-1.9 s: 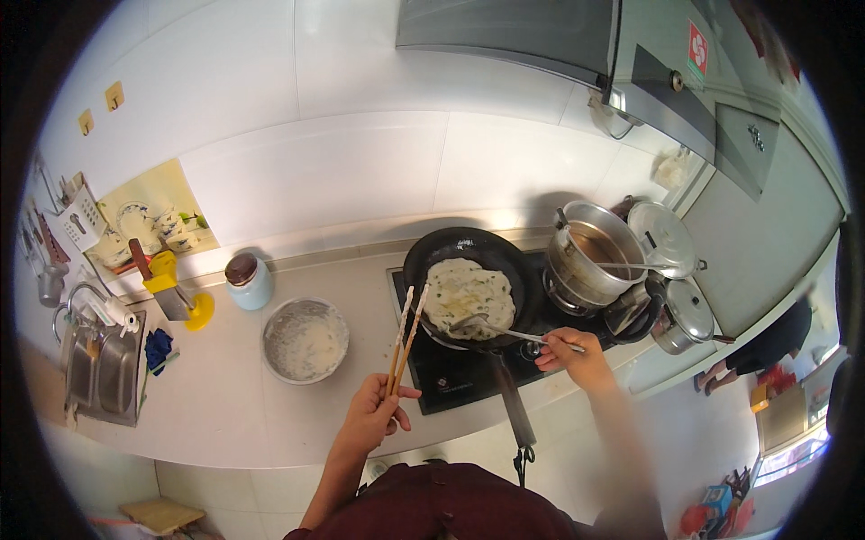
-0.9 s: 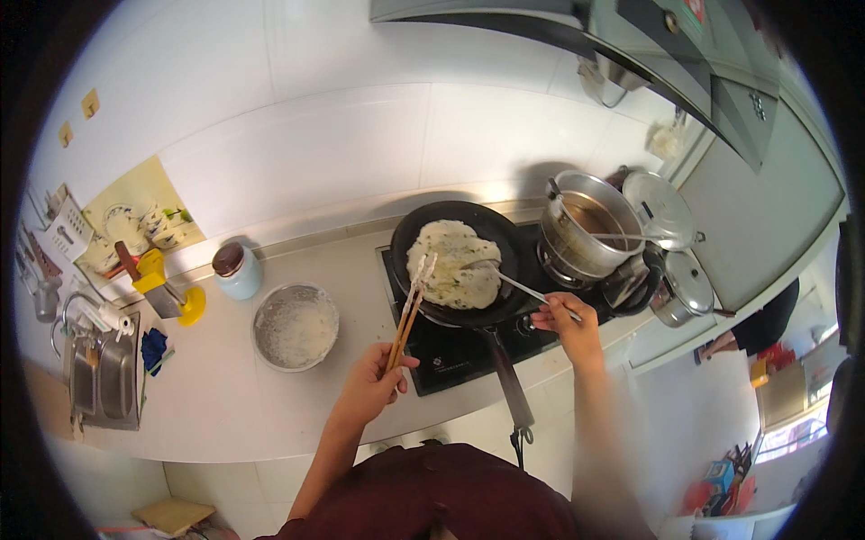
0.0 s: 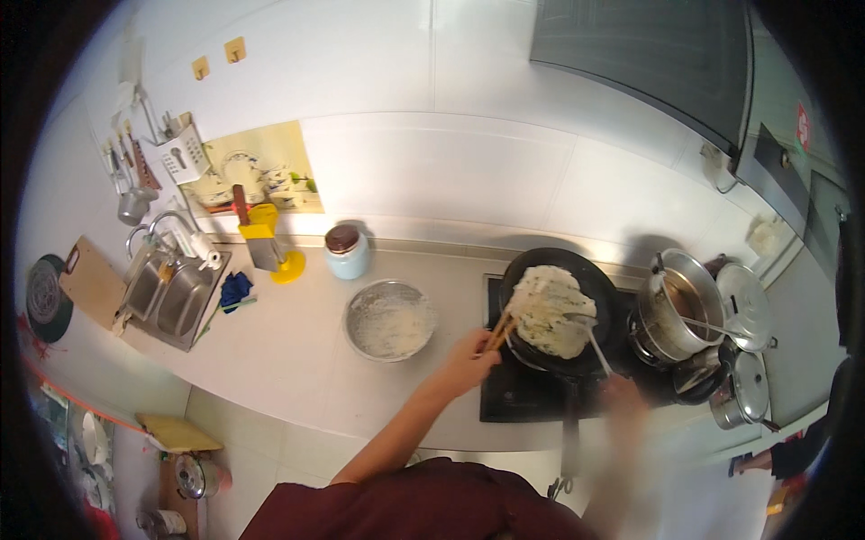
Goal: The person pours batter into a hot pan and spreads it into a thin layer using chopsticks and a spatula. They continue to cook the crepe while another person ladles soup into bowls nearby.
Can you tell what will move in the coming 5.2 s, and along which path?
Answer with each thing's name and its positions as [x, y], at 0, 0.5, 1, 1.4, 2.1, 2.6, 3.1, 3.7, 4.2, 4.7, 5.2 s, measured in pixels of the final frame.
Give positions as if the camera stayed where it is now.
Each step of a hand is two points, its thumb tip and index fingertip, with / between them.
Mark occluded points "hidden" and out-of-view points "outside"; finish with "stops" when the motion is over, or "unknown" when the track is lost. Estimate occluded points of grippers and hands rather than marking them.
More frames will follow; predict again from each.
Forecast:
pair of wooden chopsticks: [508, 321] [435, 325] [368, 339] [367, 343] [372, 348] [380, 350] [386, 352] [387, 353] [388, 354] [379, 358] [384, 362]
long-handled metal spatula: [593, 343] [589, 353] [583, 361] [590, 352] [570, 351] [585, 359] [575, 357] [557, 356] [581, 309] [552, 353] [608, 322]
left hand: [491, 355]/[492, 342] [439, 364]/[431, 369] [377, 374]/[374, 380] [375, 381]/[371, 387] [378, 387]/[374, 392] [383, 390]/[378, 394] [389, 391]/[383, 396] [390, 393]/[385, 396] [389, 393]/[384, 397] [383, 399]/[378, 402] [388, 402]/[382, 405]
right hand: [608, 386]/[609, 378] [602, 386]/[601, 377] [601, 388]/[596, 384] [610, 382]/[605, 382] [585, 377]/[582, 373] [601, 386]/[597, 386] [588, 384]/[584, 383] [577, 378]/[573, 376] [586, 329]/[587, 326] [566, 380]/[567, 375] [638, 337]/[634, 334]

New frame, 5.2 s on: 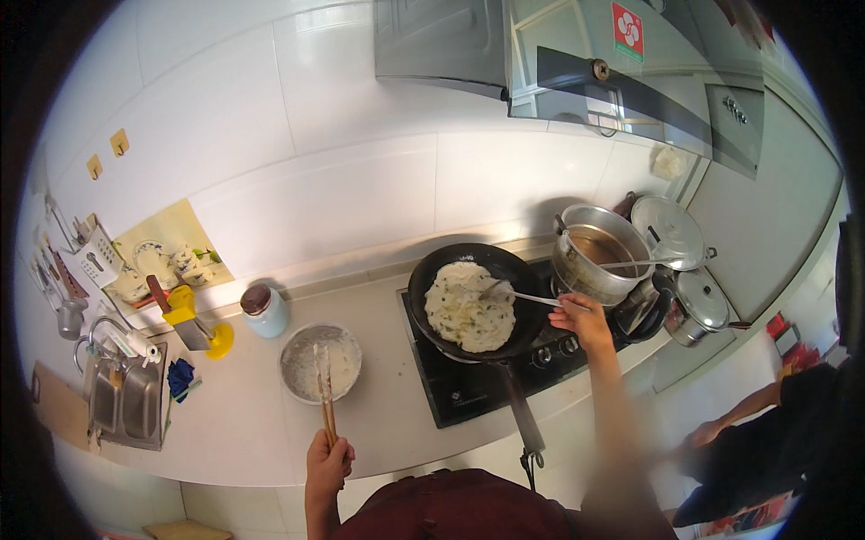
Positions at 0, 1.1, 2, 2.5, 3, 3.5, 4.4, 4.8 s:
pair of wooden chopsticks: [327, 402] [344, 397] [326, 430] [324, 415] [313, 392] [278, 364] [249, 327] [266, 290]
long-handled metal spatula: [530, 297] [523, 320] stops
steel batter bowl: [320, 363] [320, 363] [320, 363] [320, 363] [320, 363] [320, 363] [330, 333] [362, 310]
left hand: [344, 438]/[340, 443] [358, 436]/[353, 440] [350, 468]/[349, 473] [347, 452]/[344, 458] [326, 423]/[327, 424] [295, 388]/[293, 393] [275, 351]/[267, 349] [291, 318]/[283, 314]
right hand: [565, 302]/[560, 300] [569, 334]/[565, 328] [548, 357]/[550, 354] [553, 358]/[560, 354] [599, 410]/[597, 410] [595, 413]/[593, 416] [589, 383]/[582, 378] [584, 390]/[577, 382]

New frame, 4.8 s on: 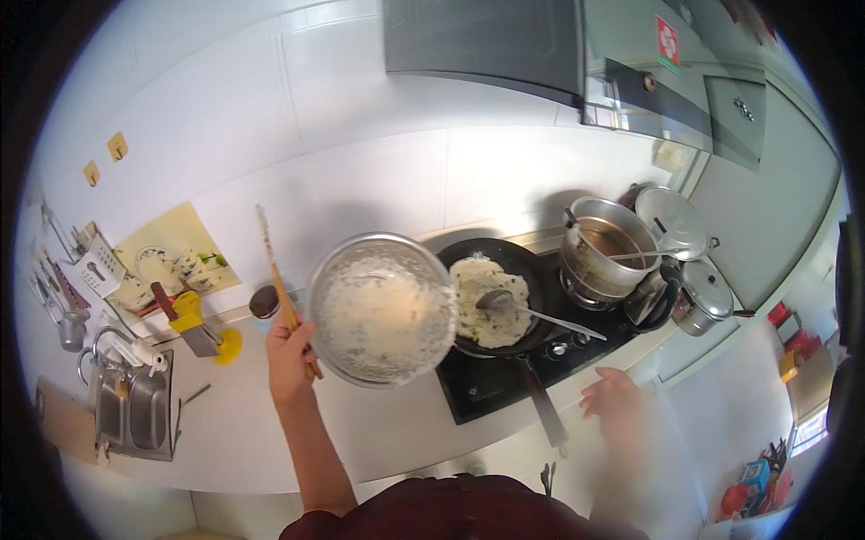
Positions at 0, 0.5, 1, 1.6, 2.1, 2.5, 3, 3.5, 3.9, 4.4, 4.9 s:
pair of wooden chopsticks: [283, 294] [288, 298] [292, 296] [354, 243] [400, 220] [429, 201] [434, 197] [460, 198] [464, 196] [460, 197] [476, 195]
long-handled metal spatula: [541, 316] [541, 316] [541, 316] [544, 316] [527, 286] [530, 312] [532, 319] [536, 286] [537, 284] [531, 289] [529, 310]
steel batter bowl: [383, 310] [382, 326] [394, 323] [430, 287] [462, 269] [478, 269] [483, 265] [497, 268] [494, 269] stops
left hand: [309, 322]/[301, 319] [326, 339]/[315, 337] [322, 331]/[313, 329] [373, 279]/[366, 277] [417, 256]/[411, 253] [436, 245]/[430, 241] [440, 241]/[435, 235] [457, 240]/[455, 234] stops
right hand: [605, 381]/[597, 373] [627, 400]/[621, 388] [580, 339]/[588, 321] [568, 322]/[558, 323] [596, 330]/[578, 322] [581, 350]/[566, 343] [585, 362]/[572, 353] [588, 341]/[577, 333] [586, 327]/[573, 319] [588, 334]/[576, 328] [588, 340]/[576, 334]

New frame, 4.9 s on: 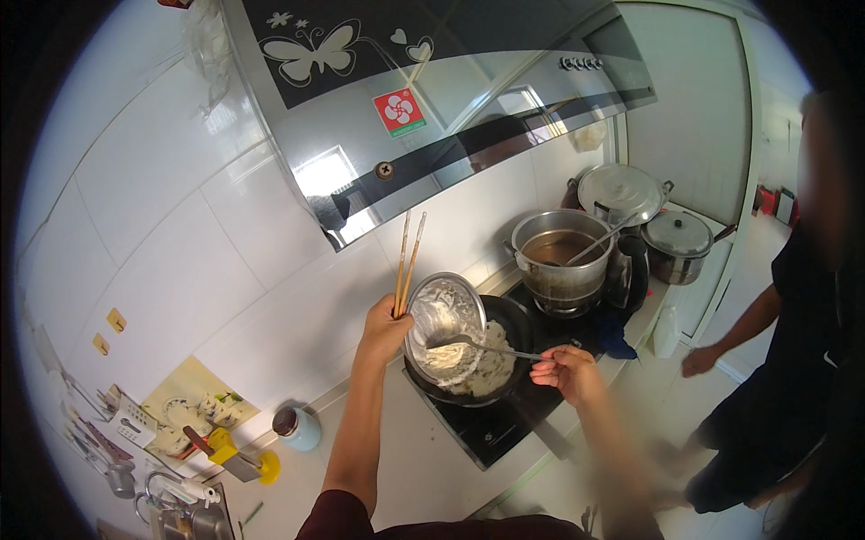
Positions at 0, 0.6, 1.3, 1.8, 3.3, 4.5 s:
pair of wooden chopsticks: [406, 275] [458, 276] [494, 280] [503, 282] [482, 265] [481, 260]
long-handled metal spatula: [497, 350] [500, 343] [502, 343] [522, 360] [503, 343] [518, 356]
steel batter bowl: [445, 328] [457, 326] [464, 317] [472, 313] [464, 314] [461, 307]
left hand: [408, 318]/[405, 315] [438, 309]/[433, 304] [454, 307]/[457, 303] [461, 306]/[465, 302] [445, 299]/[444, 296] [440, 292]/[440, 289]
right hand: [558, 352]/[545, 352] [536, 351]/[526, 352] [524, 358]/[516, 360] [552, 373]/[541, 375] [520, 365]/[515, 359] [559, 368]/[546, 369]

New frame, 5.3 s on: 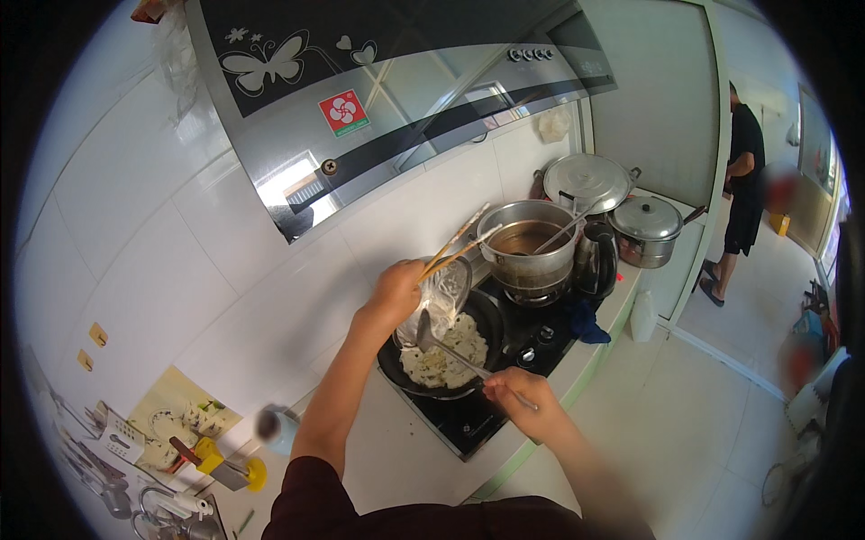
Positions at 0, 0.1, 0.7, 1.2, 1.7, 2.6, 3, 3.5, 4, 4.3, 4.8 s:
pair of wooden chopsticks: [450, 251] [448, 251] [448, 251] [446, 258] [447, 251] [452, 258] [436, 252] [430, 259] [425, 252] [396, 246] [402, 246]
long-handled metal spatula: [466, 364] [474, 356] [462, 370] [477, 337] [488, 343] [459, 326] [480, 351] [492, 321] [464, 338] [489, 338] [452, 326]
steel batter bowl: [431, 301] [434, 302] [430, 298] [425, 303] [418, 293] [419, 288] [410, 294] [405, 299] [402, 295] [400, 297] [407, 298]
left hand: [413, 284]/[415, 280] [412, 286]/[415, 281] [412, 283]/[416, 277] [408, 288]/[410, 283] [401, 283]/[405, 279] [402, 286]/[407, 282] [390, 282]/[396, 280] [386, 289]/[390, 287] [385, 285]/[388, 283] [368, 285]/[369, 281] [373, 288]/[373, 284]
right hand: [499, 388]/[490, 386] [505, 381]/[496, 378] [494, 393]/[484, 392] [507, 350]/[498, 353] [520, 353]/[510, 356] [483, 342]/[478, 343] [510, 359]/[502, 361] [534, 327]/[519, 332] [507, 335]/[491, 343] [525, 342]/[513, 348] [495, 325]/[479, 330]

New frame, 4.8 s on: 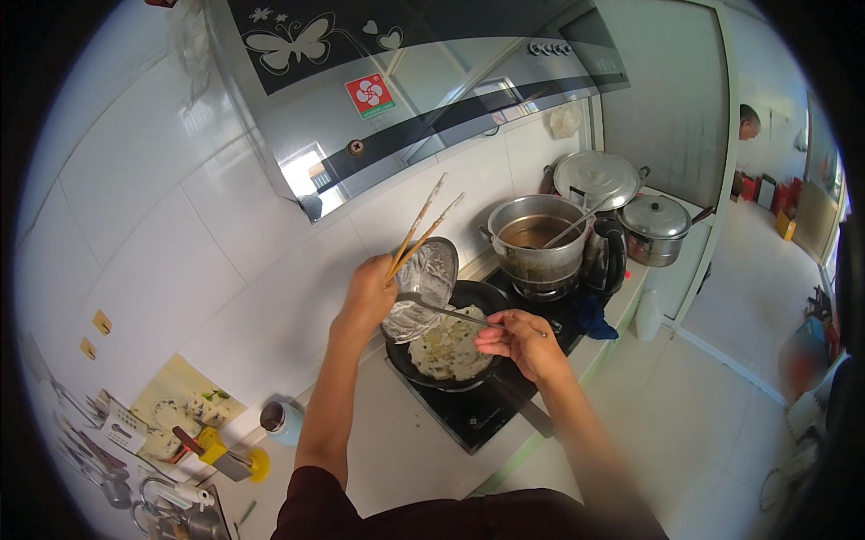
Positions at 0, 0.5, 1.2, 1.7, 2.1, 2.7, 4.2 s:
pair of wooden chopsticks: [415, 236] [406, 236] [439, 242] [447, 243] [461, 240] [469, 245] [479, 260]
long-handled metal spatula: [464, 317] [468, 322] [473, 312] [486, 315] [487, 307] [465, 313] [446, 332]
steel batter bowl: [419, 289] [419, 291] [429, 291] [433, 292] [438, 289] [443, 285] [427, 279]
left hand: [385, 278]/[385, 274] [383, 280]/[380, 275] [400, 278]/[398, 275] [406, 276]/[407, 273] [412, 272]/[415, 269] [420, 270]/[427, 267] [433, 276]/[442, 269]
right hand: [507, 316]/[490, 322] [511, 325]/[497, 330] [521, 312]/[506, 316] [526, 312]/[512, 316] [530, 311]/[517, 313] [505, 313]/[491, 310] [463, 335]/[456, 328]

